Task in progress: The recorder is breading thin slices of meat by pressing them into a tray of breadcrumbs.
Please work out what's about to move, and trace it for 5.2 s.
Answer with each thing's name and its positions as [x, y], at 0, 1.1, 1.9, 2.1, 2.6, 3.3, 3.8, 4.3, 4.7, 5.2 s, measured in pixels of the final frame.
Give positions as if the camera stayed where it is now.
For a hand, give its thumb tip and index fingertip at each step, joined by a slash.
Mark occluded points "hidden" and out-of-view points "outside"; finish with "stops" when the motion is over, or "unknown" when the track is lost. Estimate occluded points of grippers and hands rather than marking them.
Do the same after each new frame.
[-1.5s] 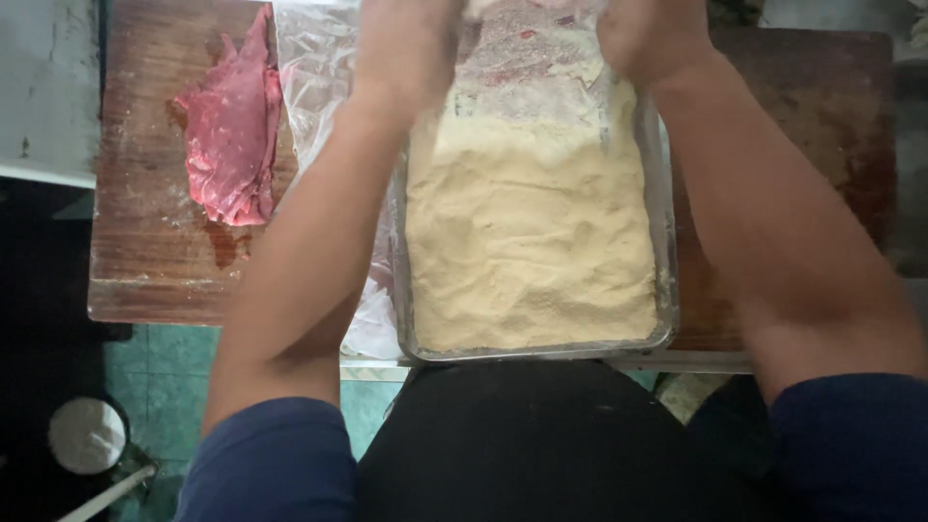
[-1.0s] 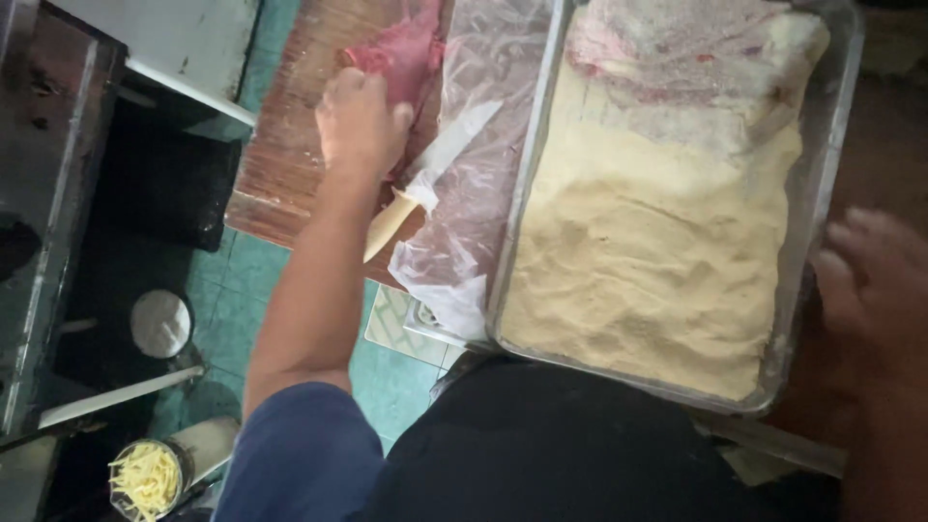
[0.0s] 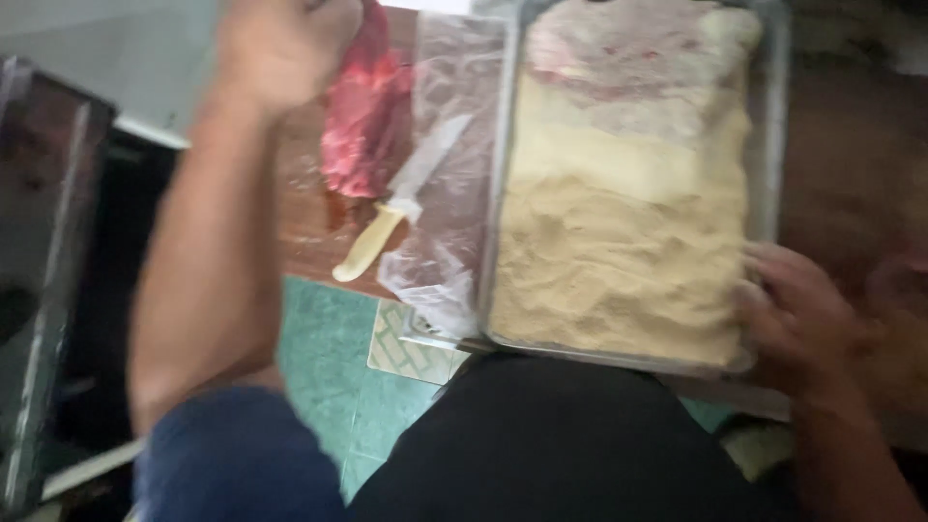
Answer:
thin meat slice: [362, 51] [627, 209] [623, 188] [647, 54] [630, 64] stops
thin meat slice: hidden [369, 107] [369, 107] [369, 107] [369, 107] [357, 120] [385, 114] [616, 235] [599, 204] [590, 207]
small meat piece: hidden hidden hidden hidden hidden hidden hidden [639, 239] [593, 245] [651, 208]
left hand: [344, 19]/[337, 18] [552, 221]/[565, 199] [559, 177]/[568, 153] [567, 59]/[571, 34] [458, 125]/[458, 104] [334, 145]/[329, 136] [410, 141]/[415, 134] [566, 240]/[575, 230] [581, 234]/[591, 216] [585, 178]/[582, 154]
right hand: [733, 288]/[743, 269] [694, 239]/[679, 227] [689, 195]/[696, 201] [725, 65]/[726, 69] [684, 188]/[684, 165] [683, 315]/[685, 288] [683, 304]/[683, 279] [663, 304]/[669, 267] [610, 244]/[609, 244] [663, 232]/[679, 202]

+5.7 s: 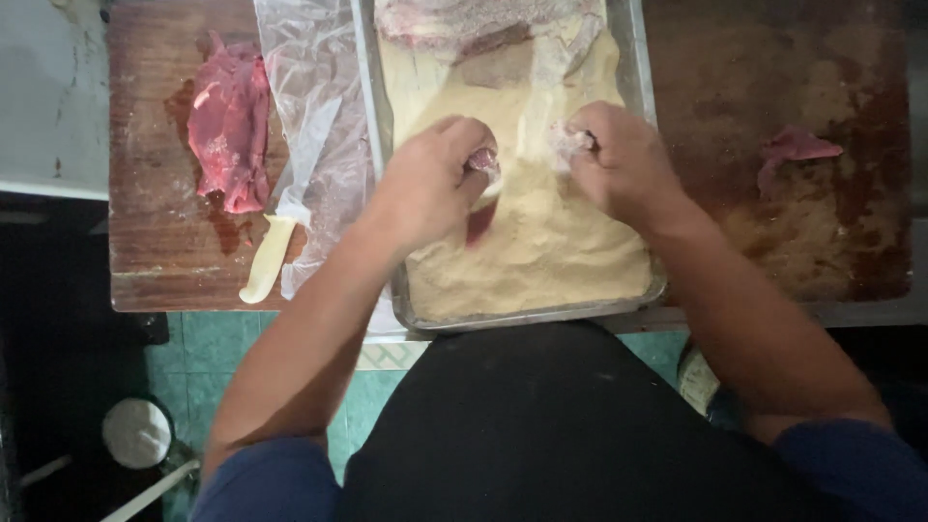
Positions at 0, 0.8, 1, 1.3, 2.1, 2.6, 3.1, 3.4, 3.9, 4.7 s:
thin meat slice: [483, 162] [506, 165] [487, 50] [469, 74] stops
small meat piece: [571, 142] [575, 161] [590, 152] [575, 132] [576, 82] [559, 54] stops
small pointed meat scrap: [793, 151] [793, 151] [793, 151] [793, 151] [774, 147] [768, 134] [505, 172] [481, 133] [438, 60] [431, 111]
left hand: [481, 181]/[484, 158] [495, 177]/[495, 153] [476, 83]/[458, 48] [531, 204]/[525, 153] [563, 96]/[549, 61] [529, 238]/[528, 193] [483, 176]/[478, 147] [513, 201]/[492, 181] [428, 75]/[411, 34] [259, 143]/[249, 142]
right hand: [575, 156]/[574, 143] [574, 174]/[572, 152] [598, 165]/[597, 142] [603, 163]/[593, 131] [783, 157]/[797, 118] [773, 150]/[780, 119] [566, 263]/[558, 241] [574, 259]/[564, 233] [606, 251]/[602, 231] [596, 249]/[594, 232]

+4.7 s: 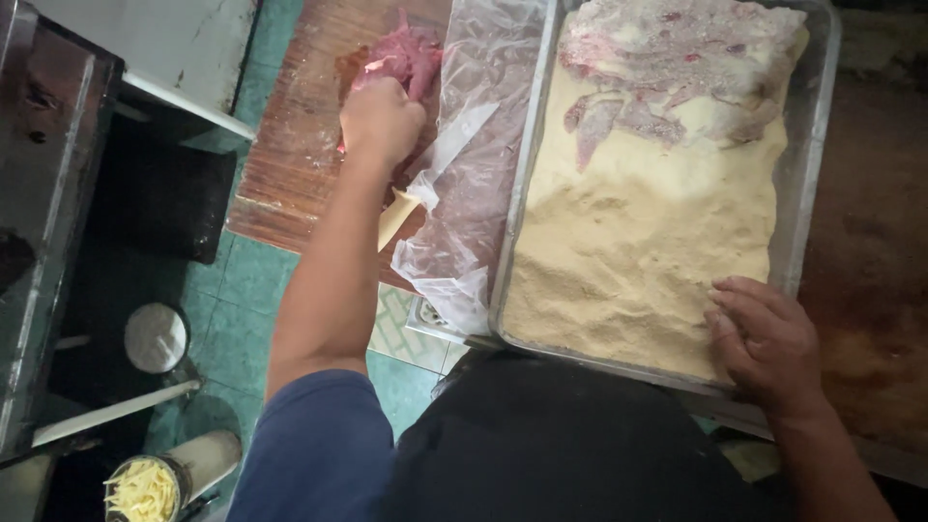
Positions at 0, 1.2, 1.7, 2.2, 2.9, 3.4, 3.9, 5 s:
thin meat slice: [394, 73] [645, 230] [680, 120] [680, 120] [680, 120] [680, 120] [680, 120] hidden
thin meat slice: hidden [409, 96] [409, 96] [395, 101] [397, 93] [690, 235] [654, 244] [699, 118]
left hand: [407, 107]/[399, 104] [605, 226]/[610, 203] [535, 156]/[546, 141] [394, 87]/[375, 75] [393, 82]/[389, 61] [583, 230]/[616, 213] [586, 258]/[597, 245] [406, 98]/[382, 85]
right hand: [714, 314]/[718, 296] [680, 250]/[686, 227] [714, 231]/[720, 208] [731, 293]/[734, 288] [733, 292]/[737, 285] [758, 278]/[781, 252] [685, 249]/[682, 245] [724, 265]/[734, 231]

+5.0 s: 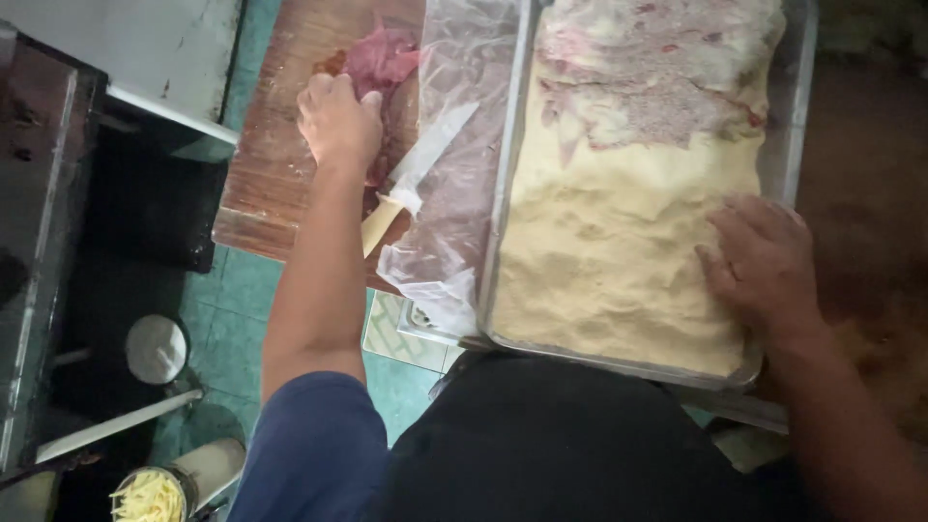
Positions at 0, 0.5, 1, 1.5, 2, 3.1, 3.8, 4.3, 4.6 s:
thin meat slice: [377, 70] [365, 89] [420, 122] [647, 232] [624, 238] [639, 114] stops
thin meat slice: hidden hidden hidden [391, 85] [391, 85] [373, 96] [313, 67] [649, 250] [642, 219]
left hand: [379, 98]/[353, 86] [373, 63]/[370, 44] [431, 98]/[417, 77] [591, 244]/[591, 213] [579, 227]/[595, 207] [380, 107]/[352, 95] [300, 64]/[298, 41] [584, 268]/[603, 260] [571, 204]/[585, 183]
right hand: [702, 255]/[710, 220] [714, 248]/[717, 232] [711, 242]/[716, 225] [689, 219]/[702, 182] [663, 241]/[661, 223] [711, 263]/[715, 252] [720, 254]/[722, 246] [653, 292]/[665, 249] [677, 239]/[674, 213]

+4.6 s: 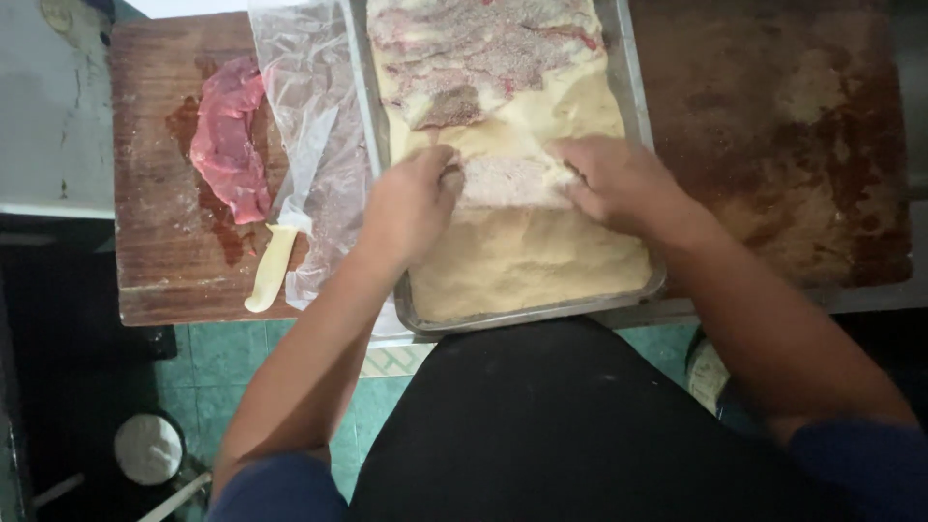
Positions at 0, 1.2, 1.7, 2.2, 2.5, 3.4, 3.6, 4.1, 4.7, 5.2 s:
thin meat slice: [510, 181] [492, 79] stops
thin meat slice: [229, 138] [229, 138] [249, 130] [446, 108] [501, 182] [511, 195] [522, 181] [522, 219] [519, 183] [507, 60]
left hand: [443, 189]/[449, 165] [246, 143]/[224, 127] [264, 121]/[252, 108] [464, 145]/[460, 124] [470, 206]/[477, 184] [445, 248]/[457, 235] [498, 228]/[493, 209] [489, 269]/[511, 248] [456, 207]/[461, 193] [421, 105]/[419, 94]
right hand: [558, 187]/[550, 164] [619, 186]/[618, 176] [614, 188]/[614, 178] [550, 188]/[537, 136] [574, 183]/[550, 187] [607, 176]/[599, 186] [575, 193]/[576, 192] [577, 215]/[574, 210] [554, 192]/[559, 170] [590, 88]/[591, 68]

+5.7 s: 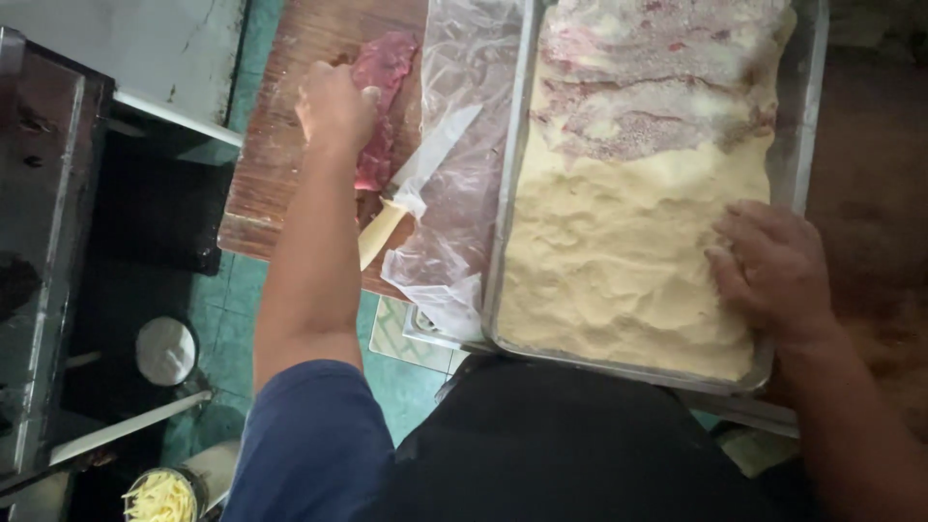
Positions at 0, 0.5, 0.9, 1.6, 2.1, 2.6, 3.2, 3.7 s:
thin meat slice: [377, 104] [377, 116] [545, 68] [617, 258] [622, 246] [613, 236] [604, 203] [627, 192]
left hand: [376, 90]/[349, 79] [375, 65]/[366, 50] [498, 59]/[503, 40] [612, 258]/[614, 235] [503, 200]/[518, 176] [554, 196]/[565, 190] [593, 279]/[613, 244] [546, 191]/[555, 176]
right hand: [717, 255]/[720, 231] [721, 250]/[727, 235] [696, 241]/[710, 199] [612, 310]/[601, 293] [751, 305]/[732, 260] [675, 269]/[669, 258] [666, 254]/[671, 224] [720, 219]/[700, 209]

